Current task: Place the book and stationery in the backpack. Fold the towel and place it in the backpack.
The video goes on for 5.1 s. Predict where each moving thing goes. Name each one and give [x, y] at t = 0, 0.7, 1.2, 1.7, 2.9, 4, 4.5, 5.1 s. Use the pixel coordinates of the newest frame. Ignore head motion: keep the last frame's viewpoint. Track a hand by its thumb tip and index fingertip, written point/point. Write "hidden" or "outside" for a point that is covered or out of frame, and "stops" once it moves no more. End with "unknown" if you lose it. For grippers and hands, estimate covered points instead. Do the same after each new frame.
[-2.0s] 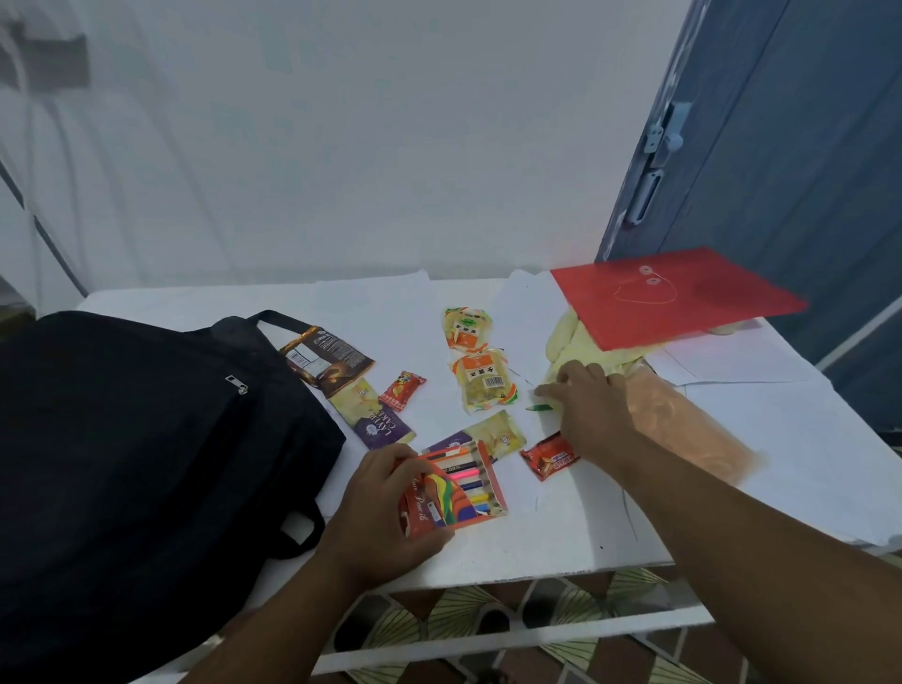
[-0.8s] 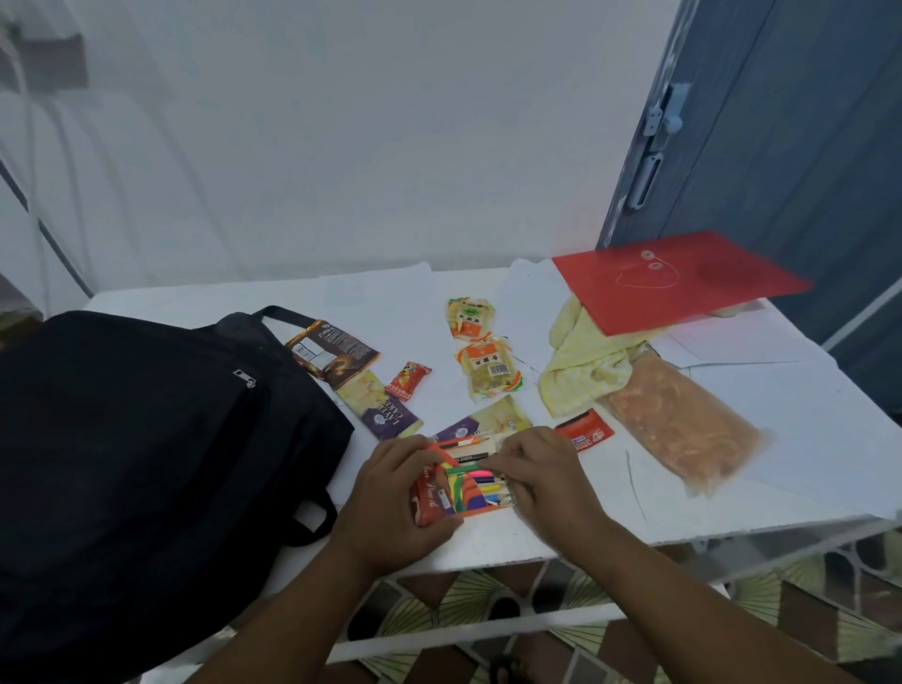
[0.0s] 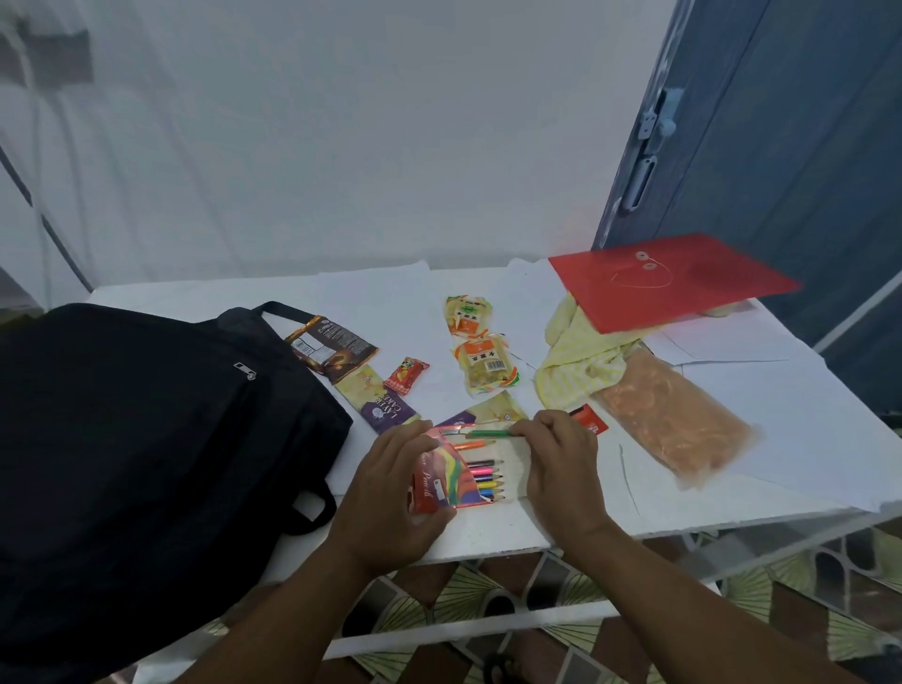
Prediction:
green colored pencil: [488, 433] [476, 458] [476, 455] hidden hidden hidden hidden hidden
red box of colored pencils: [454, 472] [456, 473] [456, 472] [451, 470] [377, 390] [169, 383] [133, 384] hidden
black backpack: [148, 465] [148, 465] [148, 465] [148, 465] [117, 477] [169, 480] [177, 481] [193, 465]
left hand: [459, 511]/[441, 443] [461, 506]/[444, 444] [462, 507]/[450, 448] [464, 511]/[438, 451] [155, 443]/[183, 410] [6, 372]/[48, 338] [16, 355]/[39, 317] [137, 377]/[137, 376]
right hand: [533, 452]/[516, 427] [500, 466]/[484, 447] [526, 446]/[515, 447] [482, 456]/[483, 426] [403, 394]/[392, 384] [194, 376]/[191, 369] [137, 384]/[179, 367] [204, 375]/[200, 377]

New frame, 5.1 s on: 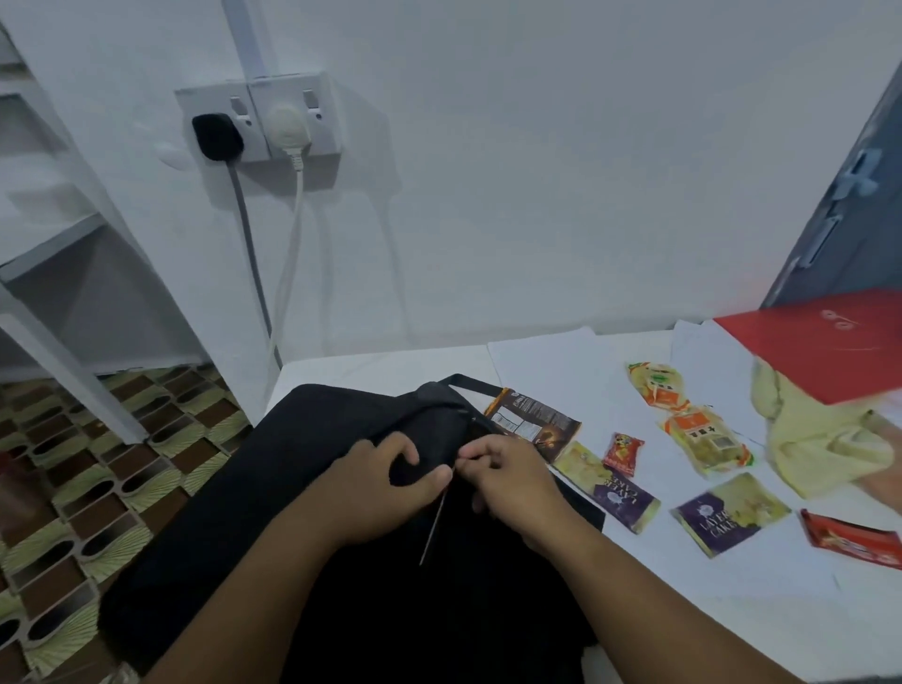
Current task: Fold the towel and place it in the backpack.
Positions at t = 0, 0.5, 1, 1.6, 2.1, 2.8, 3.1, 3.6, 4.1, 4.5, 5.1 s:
black backpack: [374, 543] [700, 505] stops
yellow checked towel: [817, 434] [817, 434] [796, 435] [785, 363] [766, 438] [764, 444] [743, 488] [733, 454] [755, 410] [746, 384] [725, 388]
left hand: [450, 475]/[420, 468] [657, 401]/[662, 400] [804, 440]/[775, 432] [782, 316]/[790, 324] [751, 414]/[772, 418] [689, 409]/[620, 331] [705, 430]/[669, 377] [711, 421]/[680, 363] [686, 370]/[673, 345] [668, 350]/[671, 341] [666, 354]/[641, 320]
right hand: [462, 463]/[460, 465] [696, 419]/[692, 421] [837, 439]/[845, 439] [831, 404]/[820, 372] [825, 420]/[830, 426] outside [866, 440]/[855, 405] [856, 457]/[828, 454] [899, 371]/[881, 320] [874, 334]/[890, 329] [893, 320]/[883, 297]

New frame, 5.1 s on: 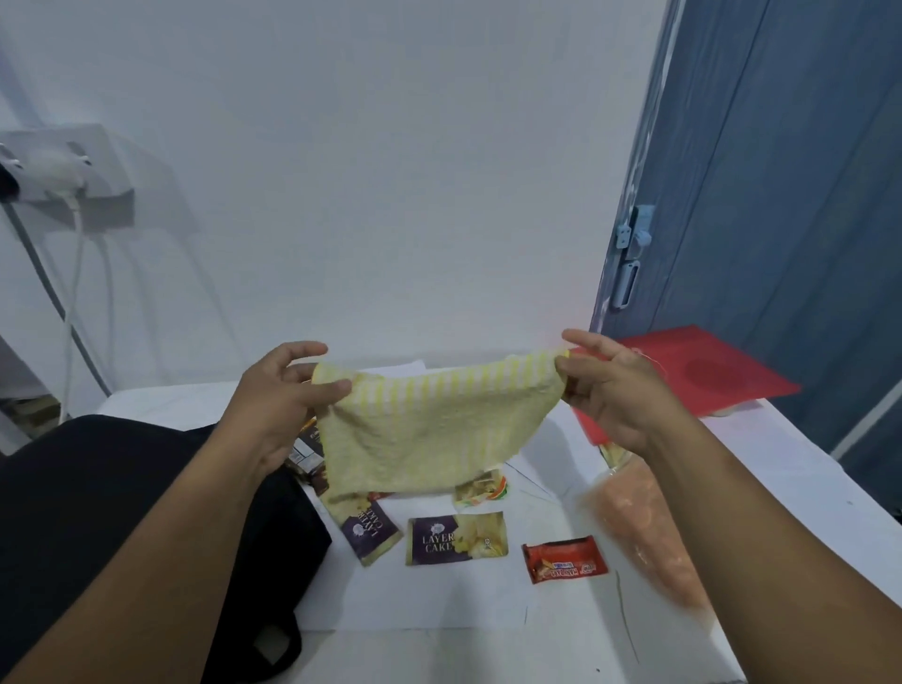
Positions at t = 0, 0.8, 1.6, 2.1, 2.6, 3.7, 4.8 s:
yellow checked towel: [437, 423] [444, 427] [436, 424] [451, 509] [459, 486] [441, 434] [422, 414]
left hand: [347, 391]/[330, 359] [349, 418]/[315, 404] [339, 396]/[360, 412] [364, 489]/[361, 443] [383, 491]/[381, 427] [337, 405]/[351, 405] [402, 403]/[397, 387]
right hand: [559, 362]/[558, 341] [545, 366]/[536, 360] [529, 381]/[519, 383] [529, 463]/[530, 422] [548, 453]/[539, 432] [535, 413]/[542, 403] [465, 384]/[455, 377]

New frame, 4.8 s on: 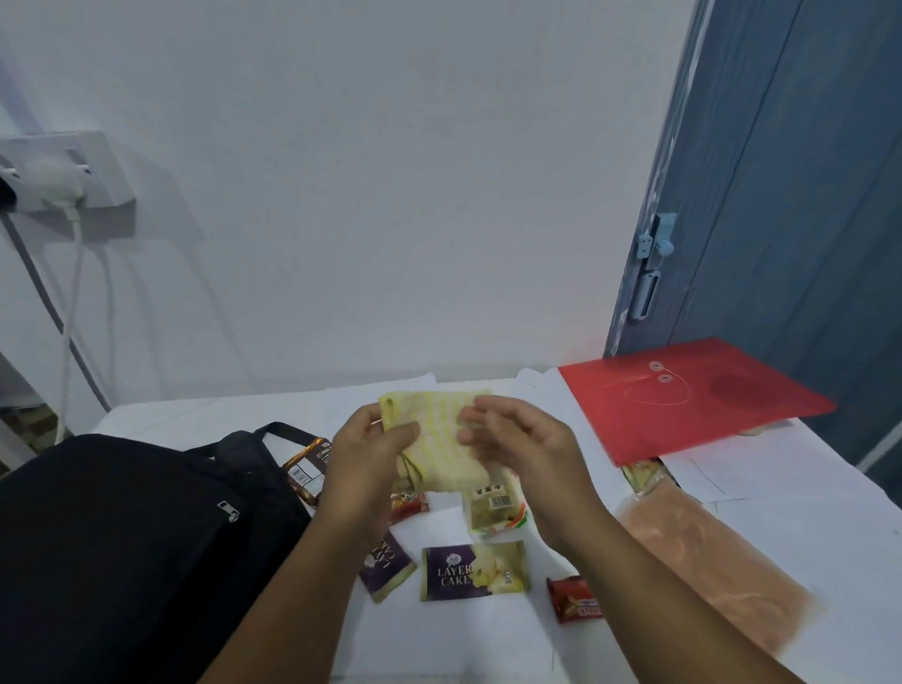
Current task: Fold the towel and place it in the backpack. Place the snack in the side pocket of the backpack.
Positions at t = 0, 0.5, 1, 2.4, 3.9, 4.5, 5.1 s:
black backpack: [134, 557] [134, 557] [134, 557] [134, 557] outside outside outside
yellow checked towel: [440, 440] [463, 460] [468, 472] [454, 520] [126, 551] [85, 530] hidden
left hand: [418, 427]/[412, 410] [451, 464]/[459, 456] [421, 470]/[442, 457] [444, 526]/[447, 525] outside/[27, 472] [17, 485]/[30, 440] [82, 506]/[73, 475]
right hand: [488, 409]/[476, 400] [479, 460]/[464, 439] [527, 473]/[491, 465] [475, 504]/[459, 498] [139, 536]/[151, 530] [114, 499]/[110, 510] [141, 531]/[125, 547]

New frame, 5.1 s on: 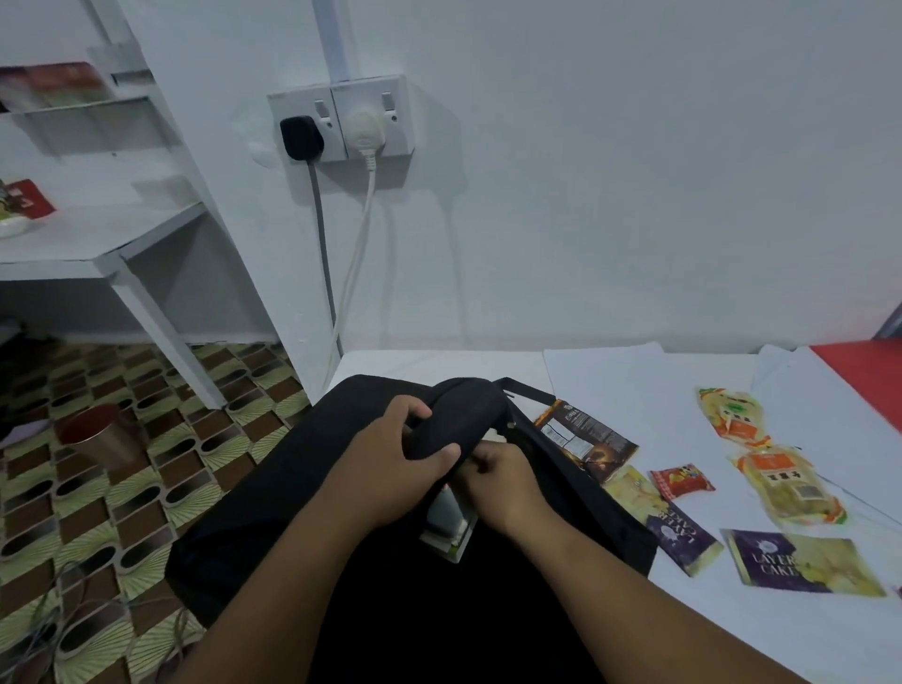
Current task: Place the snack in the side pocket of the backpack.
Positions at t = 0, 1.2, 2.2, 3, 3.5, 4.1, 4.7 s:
black backpack: [402, 536] [456, 566] [440, 532] [453, 529] [449, 523] [447, 522] [448, 543]
brown snack packet: [585, 439] [585, 439] [585, 439] [585, 439] [583, 410] [615, 371] [544, 505]
left hand: [456, 445]/[434, 415] [603, 553]/[588, 529] [503, 486]/[504, 471] [465, 442]/[470, 441] [471, 441]/[470, 443] [473, 439]/[475, 440] [507, 506]/[484, 467]
right hand: [460, 472]/[453, 485] [623, 502]/[619, 474] [536, 513]/[522, 487] [572, 444]/[584, 444] [597, 430]/[610, 421] [623, 385]/[643, 363] [530, 493]/[531, 470]

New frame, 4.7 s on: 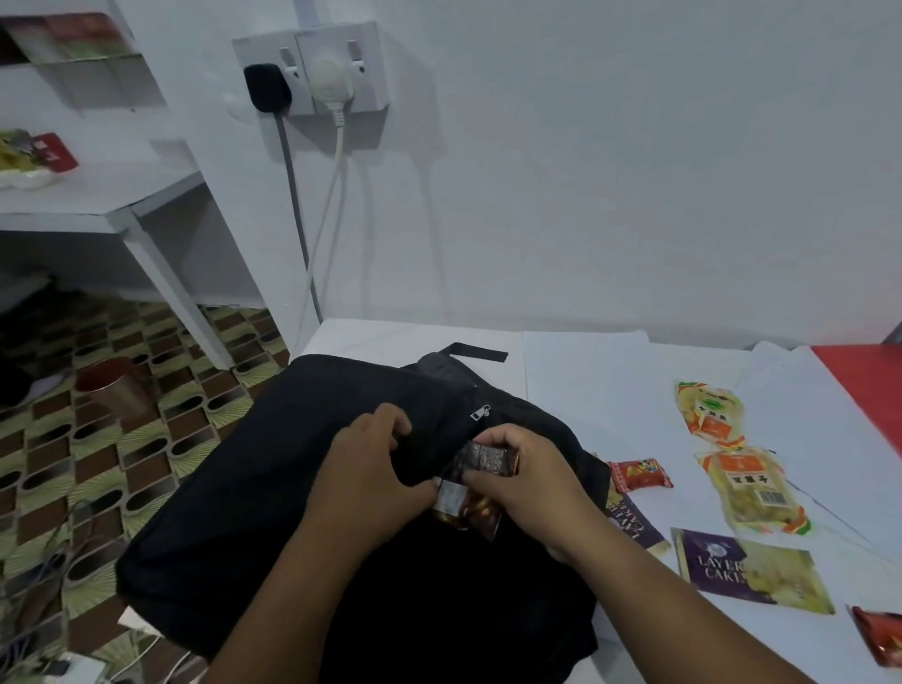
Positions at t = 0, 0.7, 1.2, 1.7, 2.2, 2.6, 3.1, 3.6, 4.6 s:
black backpack: [366, 515] [370, 524] [362, 534] [357, 527] [366, 533] [369, 545] [366, 547] [369, 525] [365, 545]
purple and gold layer cake packet: [634, 523] [634, 523] [634, 523] [627, 517] [622, 459] [458, 523] [429, 557] [430, 553] [432, 546]
small red candy packet: [640, 474] [640, 474] [640, 474] [640, 474] [640, 474] [640, 474] [640, 474] [583, 480] [447, 496]
left hand: [439, 484]/[418, 443] [401, 466]/[409, 481] [414, 498]/[440, 489] [467, 550]/[451, 501] [428, 532]/[434, 492] [390, 486]/[381, 483] [401, 505]/[395, 502] [455, 522]/[457, 502] [402, 487]/[401, 476]
right hand: [465, 474]/[470, 450] [423, 536]/[417, 501] [485, 503]/[471, 483] [611, 529]/[635, 519] [633, 492]/[637, 469] [469, 544]/[477, 516] [436, 537]/[415, 503] [617, 470]/[583, 439] [466, 492]/[465, 482]

